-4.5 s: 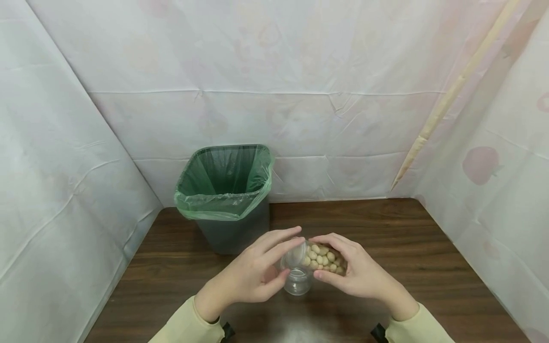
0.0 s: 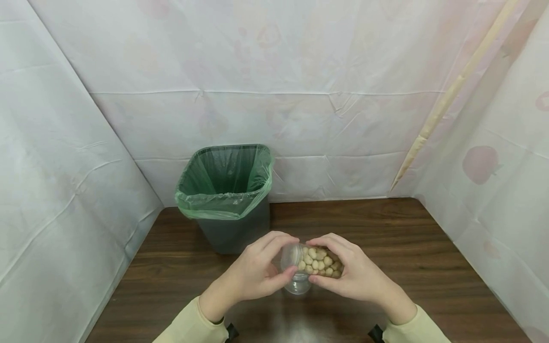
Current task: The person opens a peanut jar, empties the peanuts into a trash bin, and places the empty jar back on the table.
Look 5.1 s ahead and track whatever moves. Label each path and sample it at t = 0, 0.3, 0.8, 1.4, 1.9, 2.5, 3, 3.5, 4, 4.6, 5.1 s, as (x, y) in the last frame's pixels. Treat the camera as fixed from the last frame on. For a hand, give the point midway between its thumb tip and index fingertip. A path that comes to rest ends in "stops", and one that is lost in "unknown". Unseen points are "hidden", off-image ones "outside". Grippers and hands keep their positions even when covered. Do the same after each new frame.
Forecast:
small translucent plastic lid: (291, 257) (291, 258) (291, 258) (290, 259) (293, 259) (294, 262) (294, 264) (291, 264) (290, 260) (283, 255) (250, 251)
left hand: (297, 257) (298, 257) (297, 257) (296, 256) (299, 257) (295, 266) (296, 269) (296, 266) (295, 261) (286, 252) (254, 253)

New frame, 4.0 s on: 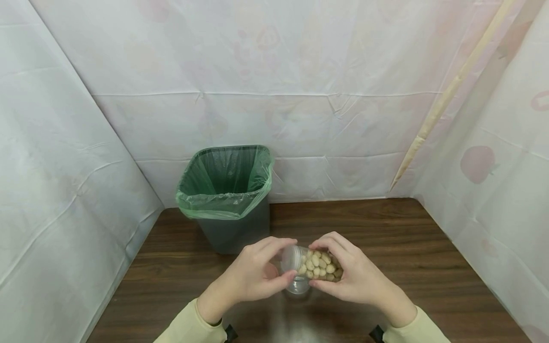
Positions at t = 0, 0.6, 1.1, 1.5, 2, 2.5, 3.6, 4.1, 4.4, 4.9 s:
slim clear plastic peanut jar: (318, 264) (317, 262) (324, 261) (330, 253) (331, 251) (331, 251) (331, 251) (331, 247) stops
small translucent plastic lid: (290, 259) (283, 254) (251, 251) (228, 264) (229, 275) (230, 279) stops
left hand: (295, 260) (285, 251) (254, 252) (233, 267) (231, 277) (230, 279) (232, 276) (228, 247) (207, 210) (182, 164)
right hand: (309, 269) (312, 268) (317, 267) (324, 260) (325, 258) (325, 257) (327, 257) (326, 253) stops

